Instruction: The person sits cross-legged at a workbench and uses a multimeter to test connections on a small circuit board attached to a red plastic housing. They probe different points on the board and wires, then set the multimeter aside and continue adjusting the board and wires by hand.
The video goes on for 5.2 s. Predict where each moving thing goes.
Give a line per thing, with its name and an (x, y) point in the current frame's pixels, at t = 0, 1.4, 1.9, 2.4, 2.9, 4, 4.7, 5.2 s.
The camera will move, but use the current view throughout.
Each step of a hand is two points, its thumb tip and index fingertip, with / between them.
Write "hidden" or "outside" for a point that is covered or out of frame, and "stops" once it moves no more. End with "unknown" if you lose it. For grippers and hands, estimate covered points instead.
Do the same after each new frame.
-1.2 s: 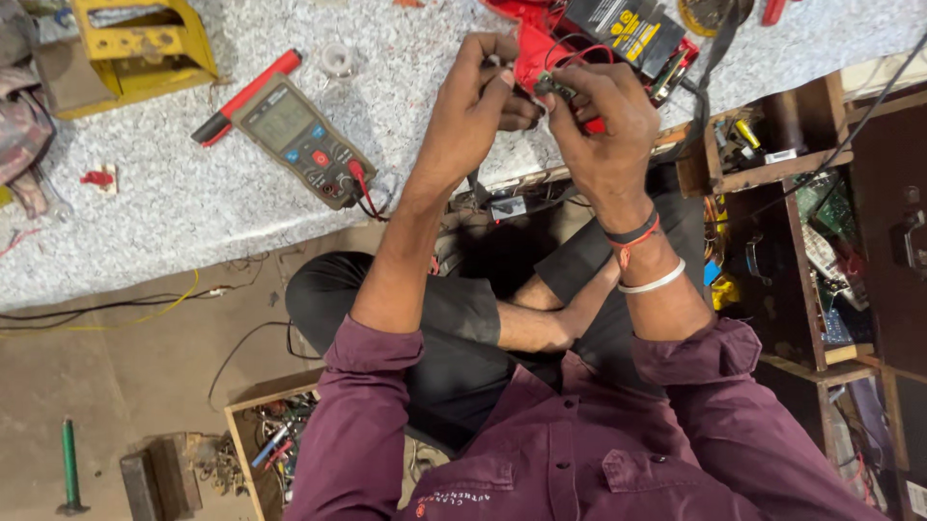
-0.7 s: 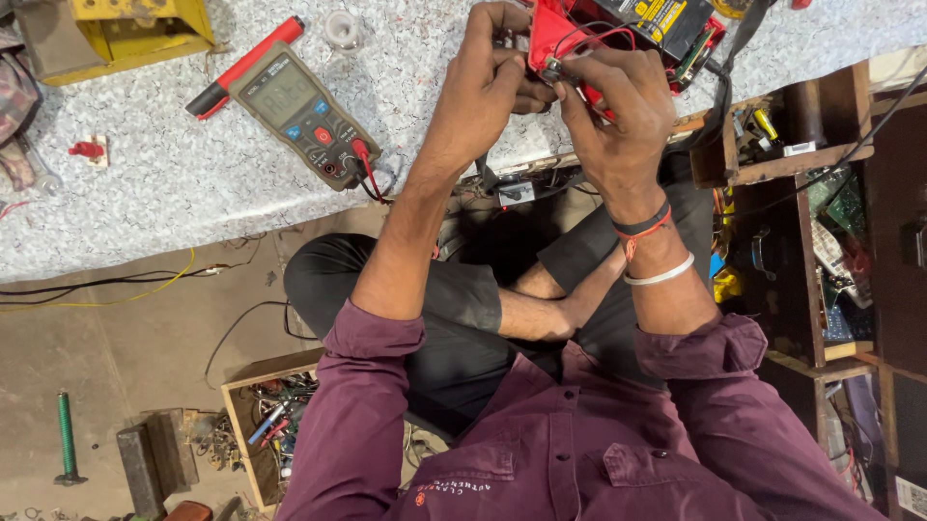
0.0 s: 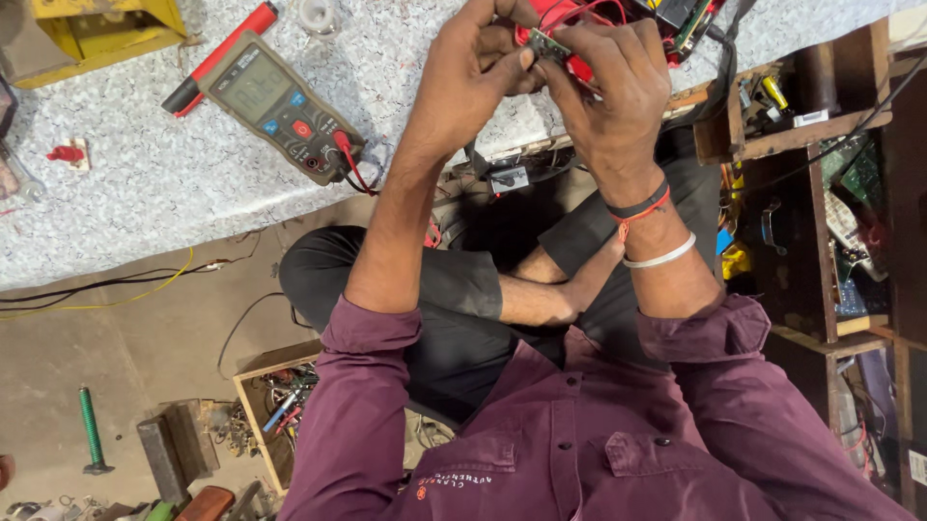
small green circuit board: (547, 46) (551, 55) (550, 60) (554, 58) (555, 65) (551, 61) stops
red multimeter probe: (581, 69) (578, 73) (605, 92) (600, 86) (602, 88) (593, 84) (592, 96) (585, 84)
left hand: (527, 50)/(533, 20) (539, 42)/(526, 36) (538, 45)/(523, 48) (542, 49)/(523, 44) (546, 61)/(536, 42) (545, 65)/(536, 52) (530, 43)/(524, 61) (532, 40)/(518, 57)
right hand: (548, 61)/(562, 33) (559, 71)/(562, 52) (574, 73)/(567, 55) (567, 68)/(571, 60) (572, 62)/(574, 55) (574, 70)/(568, 59) (574, 72)/(564, 65) (567, 80)/(568, 73)

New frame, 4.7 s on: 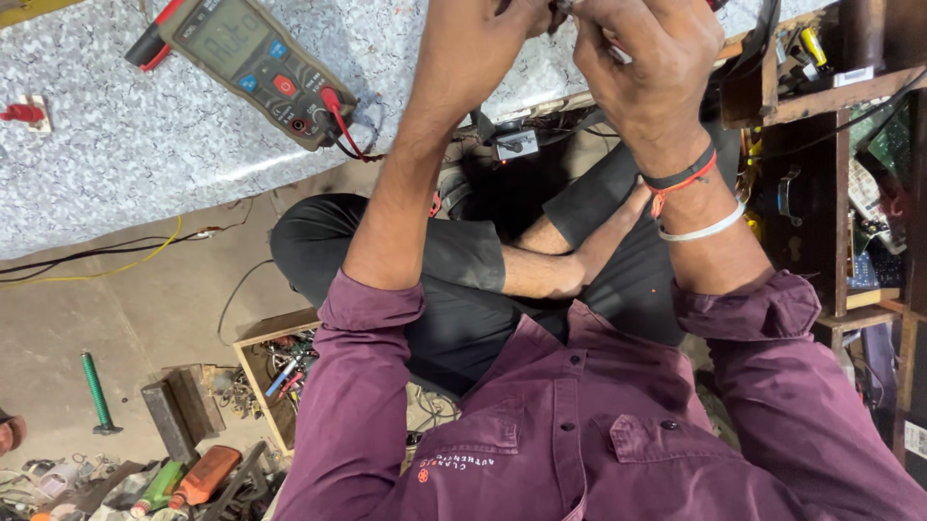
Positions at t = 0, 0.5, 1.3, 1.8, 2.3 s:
red multimeter probe: (616, 48) (608, 34) (639, 45) (666, 17) (682, 12)
left hand: outside/(536, 7) outside/(529, 1) outside outside outside/(550, 12)
right hand: (596, 19)/(586, 11) (587, 29)/(590, 20) (609, 28)/(603, 16) (638, 8)/(634, 11) (652, 4)/(655, 2)

